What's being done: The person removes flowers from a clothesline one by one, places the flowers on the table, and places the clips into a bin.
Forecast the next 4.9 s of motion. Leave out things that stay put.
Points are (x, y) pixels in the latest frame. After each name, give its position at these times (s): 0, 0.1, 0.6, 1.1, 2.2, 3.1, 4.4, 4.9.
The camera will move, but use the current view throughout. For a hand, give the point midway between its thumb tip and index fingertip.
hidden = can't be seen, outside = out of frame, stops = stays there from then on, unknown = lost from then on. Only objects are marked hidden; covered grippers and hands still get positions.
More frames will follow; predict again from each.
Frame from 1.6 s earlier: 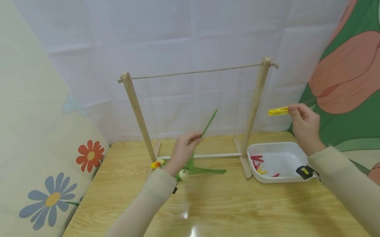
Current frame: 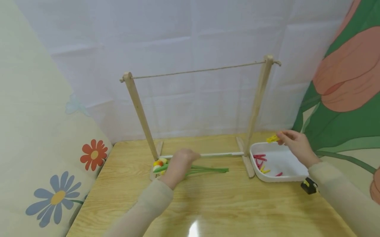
white tulip with green stem: (186, 159) (185, 162) (183, 165) (182, 166) (185, 165) (185, 167) (185, 169) (185, 170)
yellow clothespin: (274, 139) (274, 140) (275, 141) (279, 144) (273, 156) (270, 159) hidden hidden
left hand: (198, 159) (196, 161) (197, 166) (196, 168) (200, 170) stops
right hand: (281, 134) (281, 136) (281, 141) (286, 145) (279, 156) (278, 160) unknown

